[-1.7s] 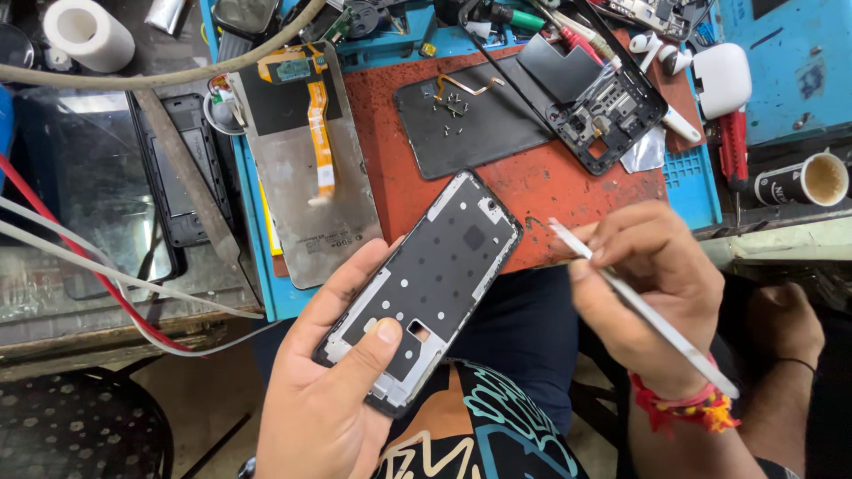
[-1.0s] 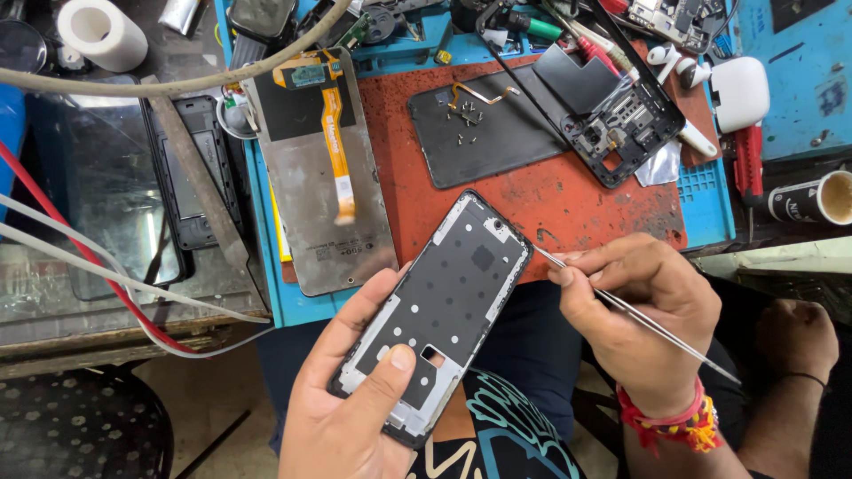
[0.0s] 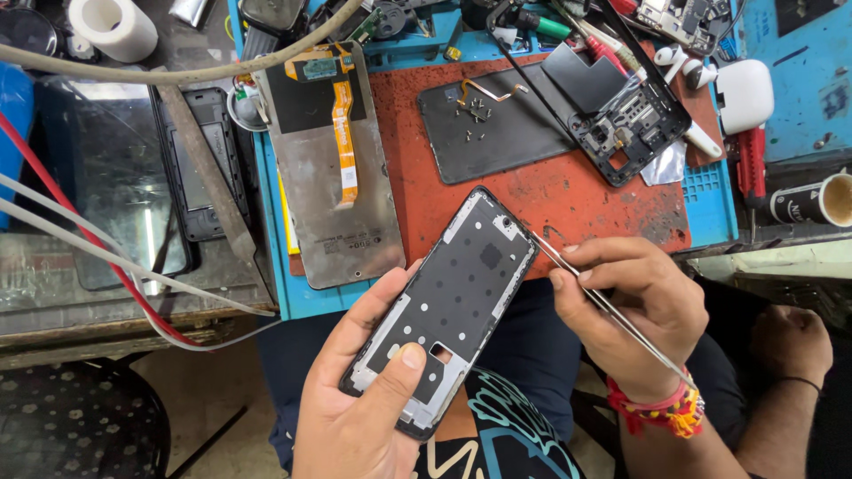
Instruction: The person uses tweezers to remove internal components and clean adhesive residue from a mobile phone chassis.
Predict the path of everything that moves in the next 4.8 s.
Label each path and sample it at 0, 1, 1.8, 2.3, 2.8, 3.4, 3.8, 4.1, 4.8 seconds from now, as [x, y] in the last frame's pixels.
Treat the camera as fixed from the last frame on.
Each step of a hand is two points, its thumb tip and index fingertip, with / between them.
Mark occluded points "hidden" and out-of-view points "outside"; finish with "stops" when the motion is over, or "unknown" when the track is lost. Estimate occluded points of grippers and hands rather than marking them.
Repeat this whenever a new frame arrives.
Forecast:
black phone chassis with dotted plate: [442, 311] [447, 311] [455, 315] [453, 317] [445, 318] [438, 313] [452, 321] [456, 334] [452, 335]
metal tweezers: [610, 310] [607, 303] [584, 288] [618, 333] [670, 412] [666, 349] [739, 346] [628, 302] [613, 295]
left hand: [416, 347]/[404, 273] [429, 352]/[417, 284] [441, 364]/[433, 297] [435, 369]/[426, 298] [431, 371]/[419, 300] [422, 366]/[409, 292] [428, 358]/[419, 291] [427, 360]/[416, 293] [420, 364]/[414, 300]
right hand: [562, 272]/[589, 277] [567, 240]/[576, 223] [559, 235]/[564, 232] [577, 286]/[596, 277] [636, 356]/[635, 357] [653, 311]/[609, 294] [761, 293]/[707, 297] [566, 268]/[596, 274] [549, 263]/[578, 278]

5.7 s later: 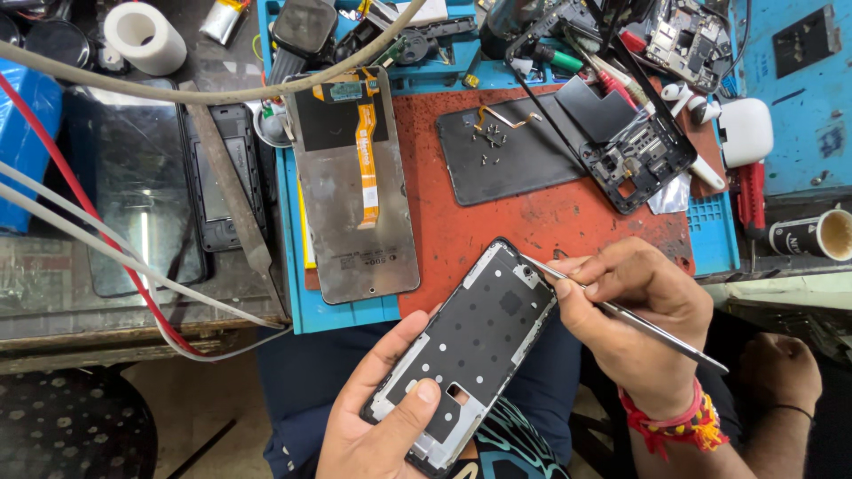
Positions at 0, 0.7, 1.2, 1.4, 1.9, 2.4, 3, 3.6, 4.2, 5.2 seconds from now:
black phone chassis with dotted plate: [462, 355] [460, 356] [460, 356] [458, 358] [460, 358] [460, 358] [458, 357] [457, 352] [472, 417] [483, 433]
metal tweezers: [623, 313] [595, 315] [595, 326] [592, 335] [606, 319] [590, 316] [578, 330] [506, 400] [591, 394] [583, 419]
left hand: [430, 383]/[425, 318] [429, 380]/[422, 317] [428, 381]/[423, 317] [427, 382]/[423, 318] [428, 384]/[422, 317] [431, 381]/[422, 314] [429, 379]/[421, 311] [429, 376]/[422, 311] [418, 404]/[441, 327] outside/[472, 334]
right hand: [566, 288]/[594, 300] [536, 284]/[571, 295] [539, 292]/[568, 301] [534, 298]/[562, 306] [549, 285]/[578, 301] [526, 283]/[557, 289] [520, 294]/[548, 305] [459, 384]/[487, 392] [505, 348]/[499, 322] [515, 378]/[521, 362]

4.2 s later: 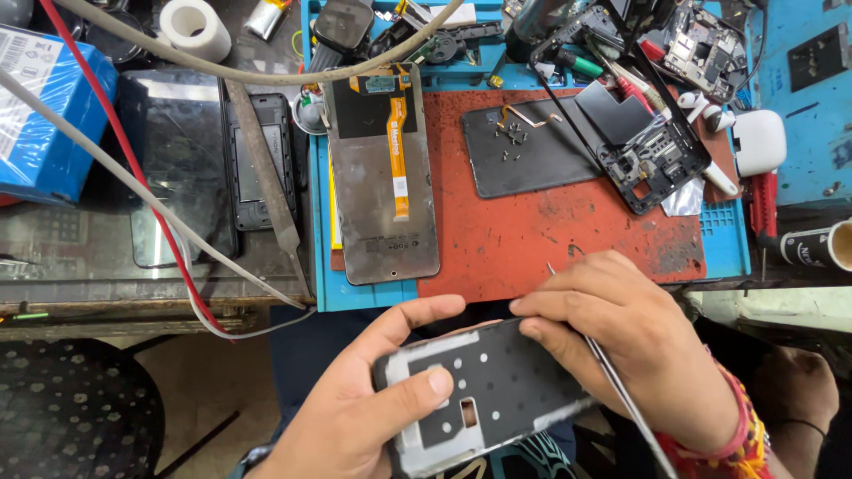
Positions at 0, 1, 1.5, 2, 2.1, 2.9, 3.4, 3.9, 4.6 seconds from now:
black phone chassis with dotted plate: [493, 392] [503, 408] [502, 389] [494, 379] [493, 383] [514, 357] [512, 348] stops
metal tweezers: [610, 374] [599, 401] [696, 405] [626, 422] [608, 422] [614, 367] [681, 374] [598, 367] [581, 347]
left hand: [444, 375]/[463, 310] [496, 472]/[494, 316] [486, 417]/[468, 298] [470, 394]/[470, 289] [477, 391]/[474, 294] [496, 344]/[490, 267] [486, 328]/[480, 263] [484, 330]/[481, 260] [489, 336]/[485, 259]
right hand: [526, 330]/[523, 304] [534, 361]/[541, 345] [666, 354]/[644, 361] [559, 383]/[589, 383] [539, 379]/[572, 389] [575, 309]/[596, 324] [642, 332]/[628, 349] [533, 335]/[562, 348] [521, 322]/[548, 329]

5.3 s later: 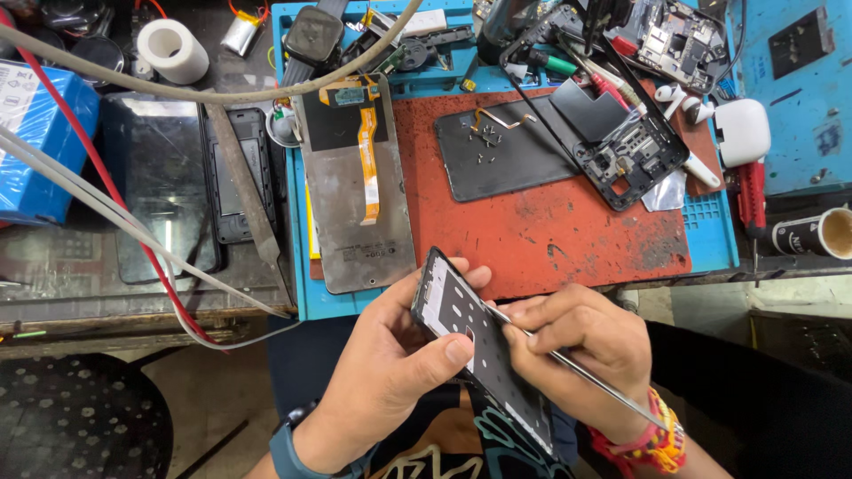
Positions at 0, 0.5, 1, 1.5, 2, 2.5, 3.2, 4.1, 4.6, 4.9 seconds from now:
black phone chassis with dotted plate: [483, 354] [479, 355] [480, 356] [478, 356] [477, 355] [471, 363] [488, 404] [496, 256] [502, 256] [505, 257]
metal tweezers: [578, 369] [589, 382] [590, 378] [600, 387] [569, 363] [550, 324] [651, 374] [654, 319] [594, 326] [596, 328]
left hand: [463, 340]/[462, 263] [459, 340]/[461, 262] [455, 335]/[460, 267] [453, 337]/[461, 266] [454, 337]/[461, 263] [446, 324]/[473, 277] [500, 342]/[533, 326] [450, 307]/[462, 260] [458, 305]/[467, 260] [460, 306]/[470, 262]
right hand: [508, 333]/[541, 344] [515, 344]/[546, 355] [519, 341]/[552, 356] [527, 347]/[564, 363] [503, 328]/[532, 335] [483, 298]/[510, 297] [572, 344]/[555, 321] [616, 251]/[623, 234] [555, 277]/[558, 266] [555, 279]/[553, 264]

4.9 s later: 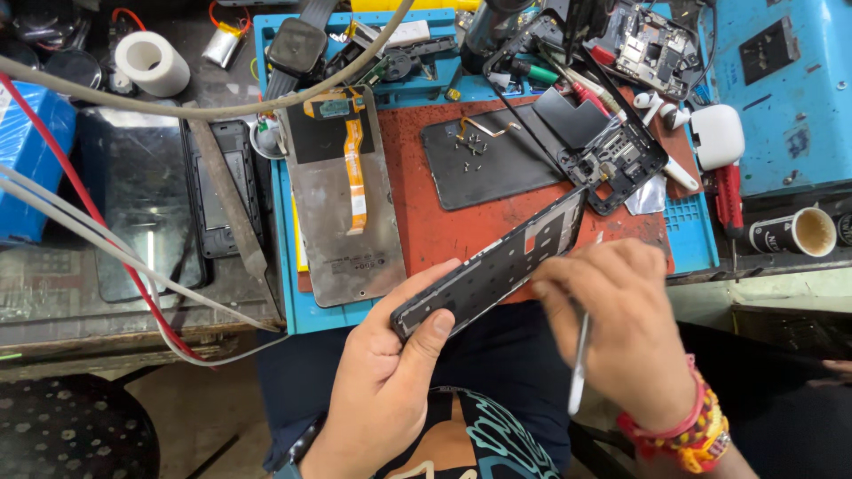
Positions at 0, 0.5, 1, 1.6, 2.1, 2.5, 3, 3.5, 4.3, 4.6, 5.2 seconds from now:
black phone chassis with dotted plate: [491, 266] [491, 267] [490, 267] [493, 269] [485, 269] [458, 308] [463, 304] [447, 315] [411, 330] [412, 330] [424, 355]
metal tweezers: [583, 333] [526, 374] [558, 344] [506, 393] [559, 369] [638, 356] [602, 345] [624, 343] [643, 393] [623, 358] [657, 342]
left hand: [448, 316]/[457, 272] [448, 313]/[457, 269] [447, 314]/[459, 268] [447, 311]/[456, 263] [440, 315]/[447, 266] [420, 339]/[405, 267] [486, 426]/[420, 251] [502, 382]/[408, 254] [478, 388]/[367, 267] [477, 391]/[365, 266] [505, 419]/[370, 308]
right hand: [541, 285]/[539, 271] [489, 333]/[481, 316] [518, 298]/[513, 289] [462, 364]/[455, 339] [508, 338]/[521, 319] [588, 309]/[602, 303] [557, 304]/[576, 300] [585, 304]/[600, 295] [624, 352]/[584, 333] [608, 320]/[570, 294] [671, 297]/[608, 316]

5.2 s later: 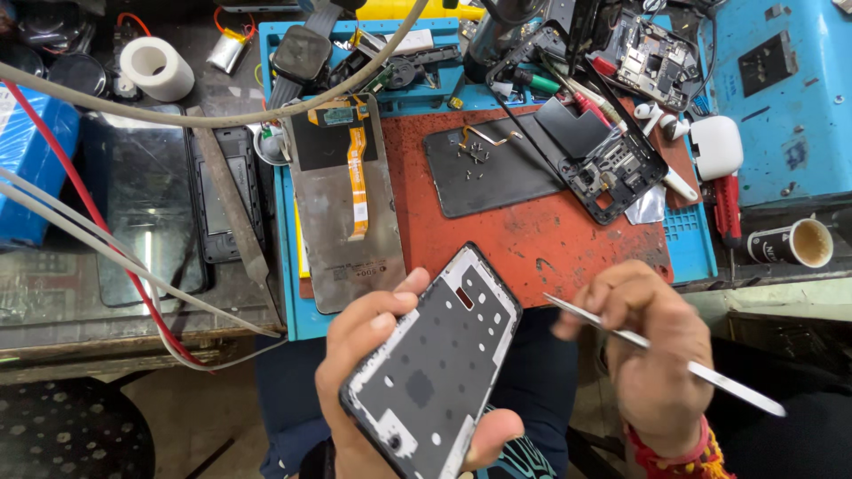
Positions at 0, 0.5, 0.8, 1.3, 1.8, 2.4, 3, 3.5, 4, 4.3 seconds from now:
metal tweezers: [663, 354] [593, 353] [572, 321] [610, 354] [603, 340] [600, 344] [575, 330] [560, 318] [570, 316] [617, 360]
left hand: [515, 431]/[380, 317] [528, 420]/[392, 341] [523, 413]/[390, 337] [529, 406]/[401, 340] [526, 410]/[399, 342] [524, 411]/[394, 341] [521, 420]/[388, 349] stops
right hand: [678, 309]/[614, 327] [530, 318]/[557, 328] [514, 296]/[537, 300] [540, 316]/[570, 331] [535, 308]/[563, 319] [530, 305]/[555, 318] [509, 299]/[532, 304] [498, 295]/[525, 302] [502, 290]/[526, 297] [539, 327]/[568, 337]

